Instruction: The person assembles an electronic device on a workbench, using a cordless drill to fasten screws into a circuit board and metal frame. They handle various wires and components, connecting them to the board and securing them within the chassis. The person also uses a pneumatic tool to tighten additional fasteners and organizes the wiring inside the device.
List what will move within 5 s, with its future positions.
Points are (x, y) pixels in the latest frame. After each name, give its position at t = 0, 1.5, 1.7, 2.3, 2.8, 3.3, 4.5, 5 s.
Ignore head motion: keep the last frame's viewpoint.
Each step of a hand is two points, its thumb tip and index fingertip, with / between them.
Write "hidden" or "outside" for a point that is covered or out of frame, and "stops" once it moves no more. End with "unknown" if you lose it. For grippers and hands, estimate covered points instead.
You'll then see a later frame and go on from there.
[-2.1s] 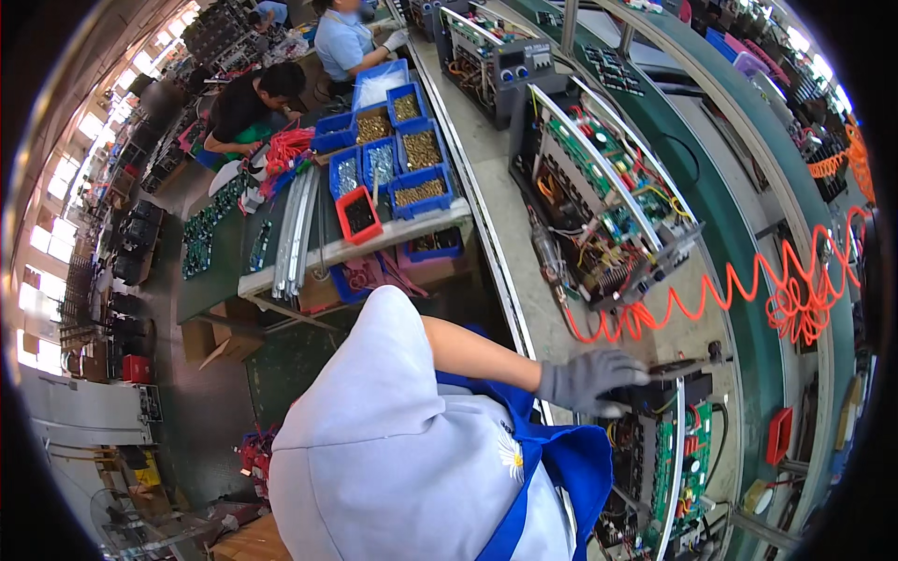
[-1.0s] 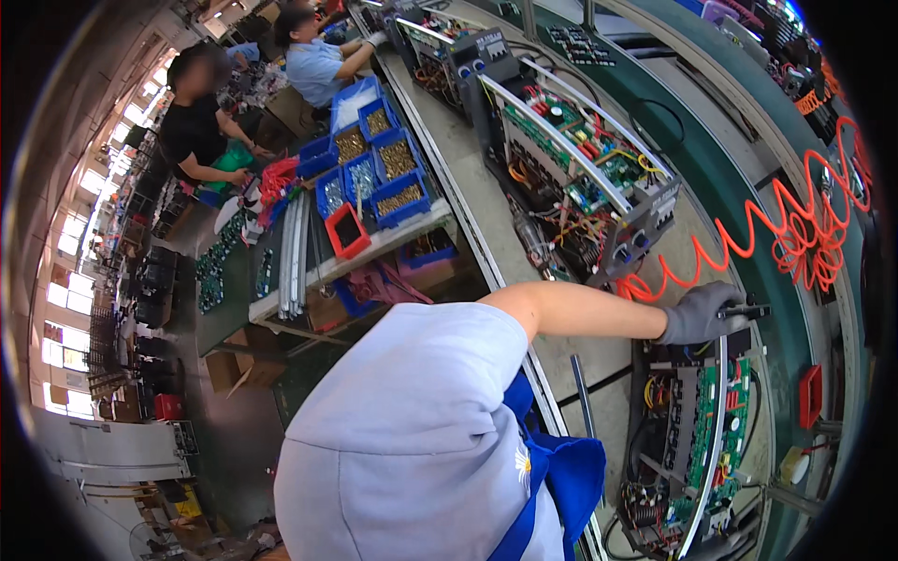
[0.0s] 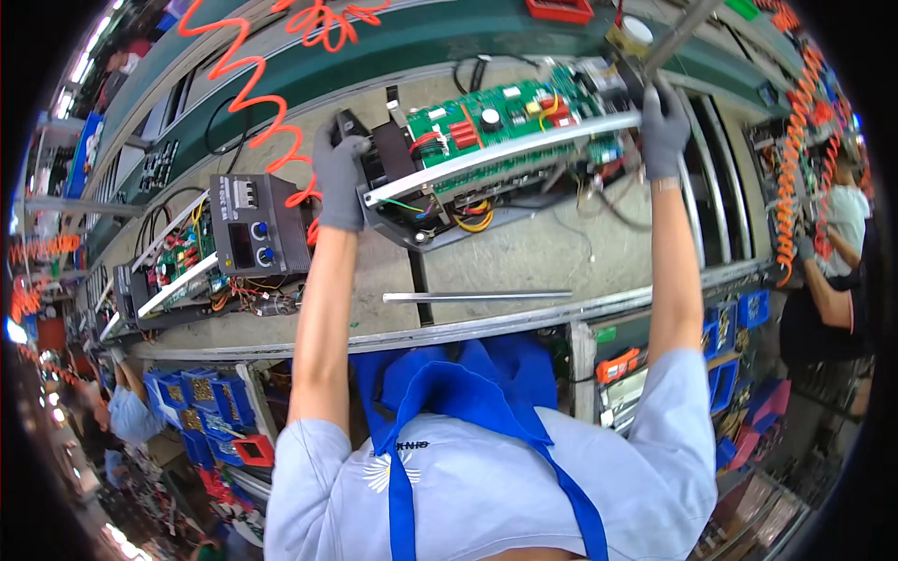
open chassis with green circuit board: (494, 147) (532, 148) (551, 152) (510, 161) (453, 167) (466, 170) (485, 179) (597, 192)
left hand: (365, 143)/(345, 112) (386, 137)/(395, 166) (406, 153)/(410, 192) (355, 168)/(358, 211) (314, 196)/(361, 206) (331, 205)/(383, 204) (386, 266)/(365, 224) (563, 312)/(548, 287)
right hand: (652, 92)/(657, 81) (458, 250)/(499, 271) (501, 258)/(518, 282) (443, 280)/(469, 292) (531, 242)/(535, 234) (543, 228)/(549, 222) (425, 322)/(451, 308) (654, 285)/(647, 288)

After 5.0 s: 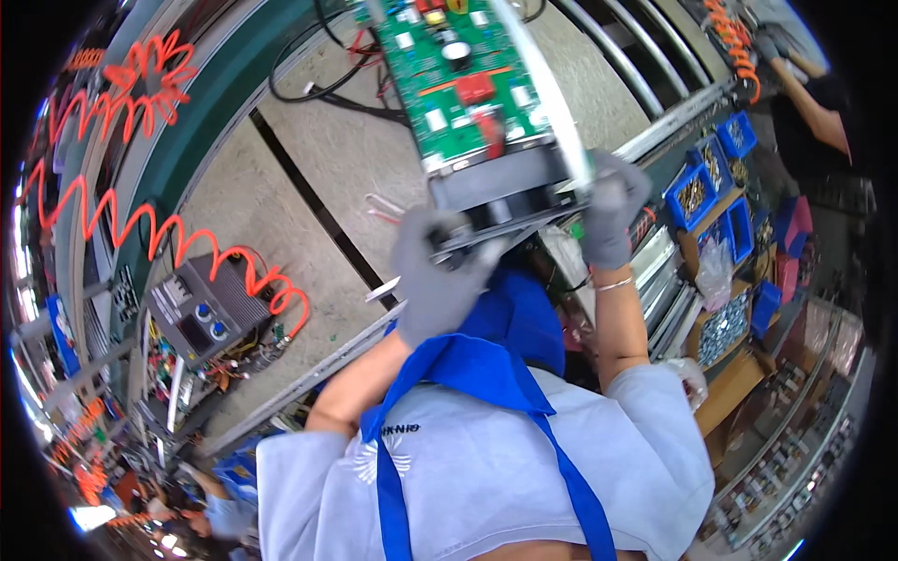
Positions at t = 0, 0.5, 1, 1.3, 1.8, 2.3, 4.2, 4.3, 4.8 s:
open chassis with green circuit board: (470, 91) (541, 66) (521, 49) (535, 49) (542, 45) (467, 7) (477, 69) (459, 95) (437, 131)
left hand: (494, 243)/(461, 225) (498, 138)/(477, 119) (371, 0)/outside (389, 71)/(350, 62) (420, 61)/(425, 64) (501, 161)/(497, 139) (335, 91)/(327, 97) (332, 175)/(321, 178) (295, 264)/(292, 250)
right hand: (592, 164)/(587, 170) (708, 105)/(689, 127) (718, 78)/(694, 105) (710, 38)/(694, 62) (710, 37)/(689, 44) (469, 7)/outside outside (465, 27)/(488, 24) (409, 59)/(428, 41)

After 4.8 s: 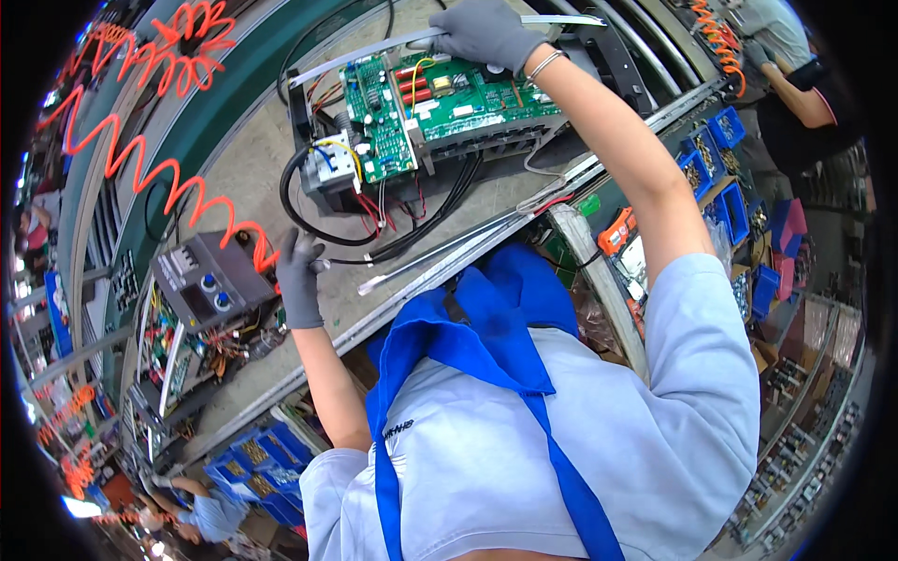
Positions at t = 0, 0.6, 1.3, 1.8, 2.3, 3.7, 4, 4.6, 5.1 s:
black cable bundle with white connector: (428, 224) (424, 251) (481, 260) (530, 164) (509, 104) (502, 116) (499, 108) (492, 109) (487, 104)
left hand: (306, 242)/(303, 232) (413, 281)/(387, 268) (490, 250)/(466, 235) (541, 167)/(513, 163) (400, 82)/(383, 63) (327, 86)/(329, 67) (280, 109)/(293, 100) (279, 115)/(287, 105) (401, 93)/(372, 42)
right hand: (428, 42)/(444, 30) (465, 213)/(457, 205) (485, 255)/(461, 231) (501, 173)/(520, 126) (499, 51)/(472, 43) (426, 78)/(435, 75) (433, 83)/(442, 76) (437, 84)/(441, 79) (431, 79)/(434, 62)

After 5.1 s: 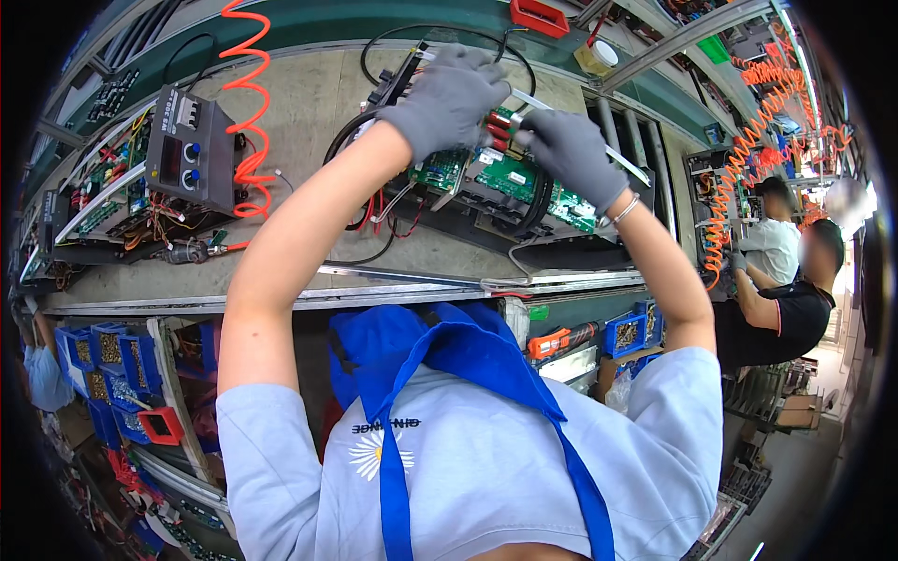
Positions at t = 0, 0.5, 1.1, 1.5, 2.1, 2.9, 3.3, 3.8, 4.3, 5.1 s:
black cable bundle with white connector: (542, 189) (537, 207) (545, 199) (543, 197) (539, 192) (538, 195) (535, 213) (531, 207) (524, 197) (524, 197)
grey cable with red end and white connector: (512, 295) (512, 295) (512, 295) (512, 295) (512, 295) (512, 295) (512, 295) (512, 295) (512, 295) (528, 265)
left hand: (489, 132)/(506, 81) (489, 136)/(506, 83) (441, 98)/(448, 51) (443, 95)/(451, 52) (445, 101)/(453, 61) (444, 100)/(451, 59) (449, 103)/(450, 65) (447, 79)/(440, 37) (477, 270)/(468, 241) (503, 304)/(495, 264)
right hand: (518, 141)/(528, 131) (511, 147)/(518, 136) (520, 151)/(527, 150) (524, 150)/(530, 149) (518, 151)/(531, 150) (519, 152)/(525, 150) (527, 170)/(529, 165) (519, 162)/(523, 157) (529, 285)/(554, 248) (513, 243)/(501, 246)

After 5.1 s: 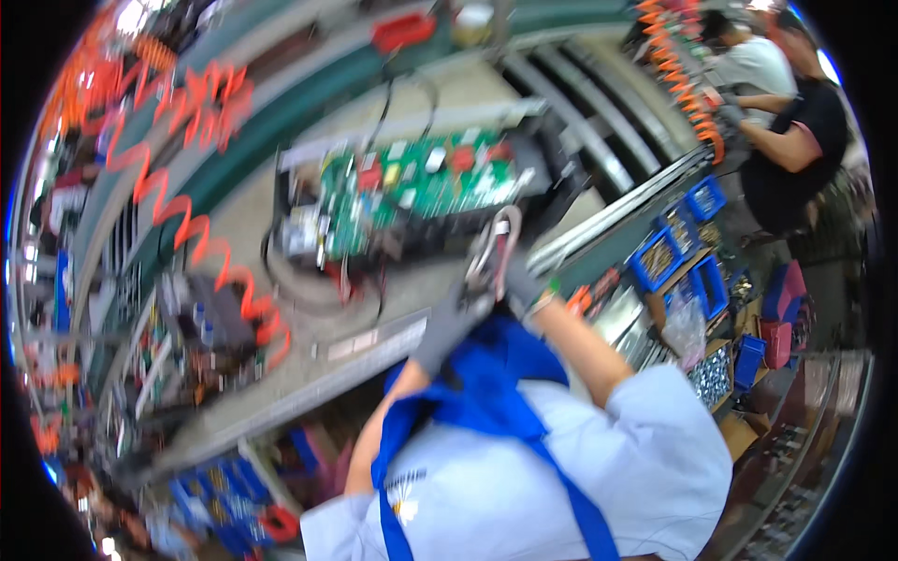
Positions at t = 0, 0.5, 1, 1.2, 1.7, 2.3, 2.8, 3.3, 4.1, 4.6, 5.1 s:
grey cable with red end and white connector: (498, 252) (455, 264) (279, 375) (291, 389) (315, 315) (329, 276) (360, 275) (357, 284) (360, 248) (416, 241) (400, 197)
thin grey cable with white connector: (470, 253) (470, 253) (470, 253) (470, 253) (470, 253) (470, 253) (470, 253) (470, 253) (486, 245) (497, 240) (520, 170)
left hand: (484, 303)/(467, 270) (475, 291)/(468, 280) (301, 364)/(298, 349) (237, 390)/(230, 358) (312, 316)/(317, 297) (338, 271)/(350, 257) (366, 247)/(366, 234) (375, 249)/(364, 237) (348, 239)/(351, 220) (389, 219)/(389, 188) (501, 166)/(512, 150)
right hand: (477, 241)/(470, 250) (460, 269)/(470, 258) (379, 337)/(357, 278) (341, 390)/(319, 359) (342, 307)/(342, 310) (354, 255)/(349, 252) (352, 225)/(353, 218) (361, 232)/(356, 226) (413, 275)/(408, 260) (506, 270)/(505, 259) (530, 160)/(533, 148)

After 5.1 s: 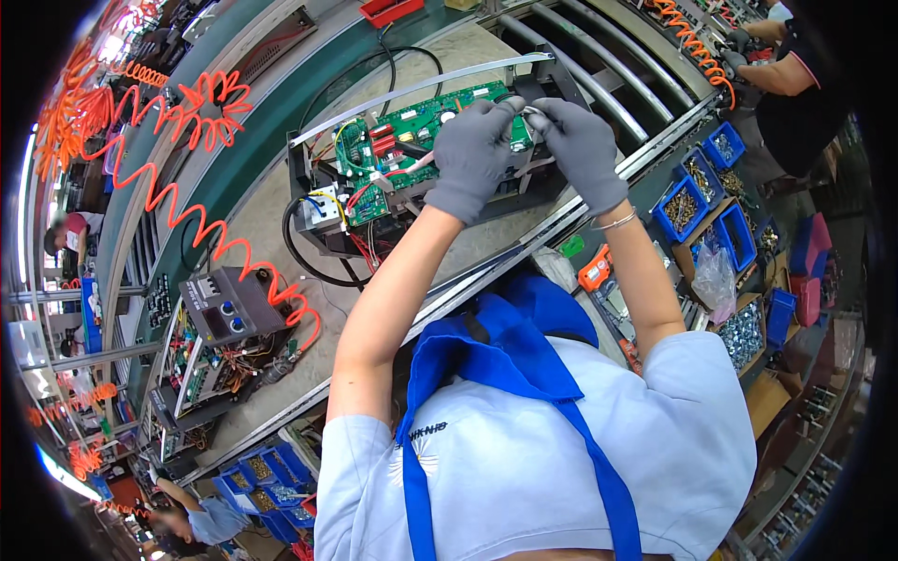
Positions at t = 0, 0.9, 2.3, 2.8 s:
thin grey cable with white connector: (530, 126) (514, 171) stops
twisted red and black wire: hidden (422, 237) (411, 274) (396, 330)
left hand: (510, 125)/(519, 108) (442, 245)/(415, 229) (427, 336)/(425, 335) (380, 395)/(386, 364)
right hand: (540, 115)/(542, 104) (526, 172)/(523, 135) (374, 110)/(402, 97) (407, 360)/(375, 333)

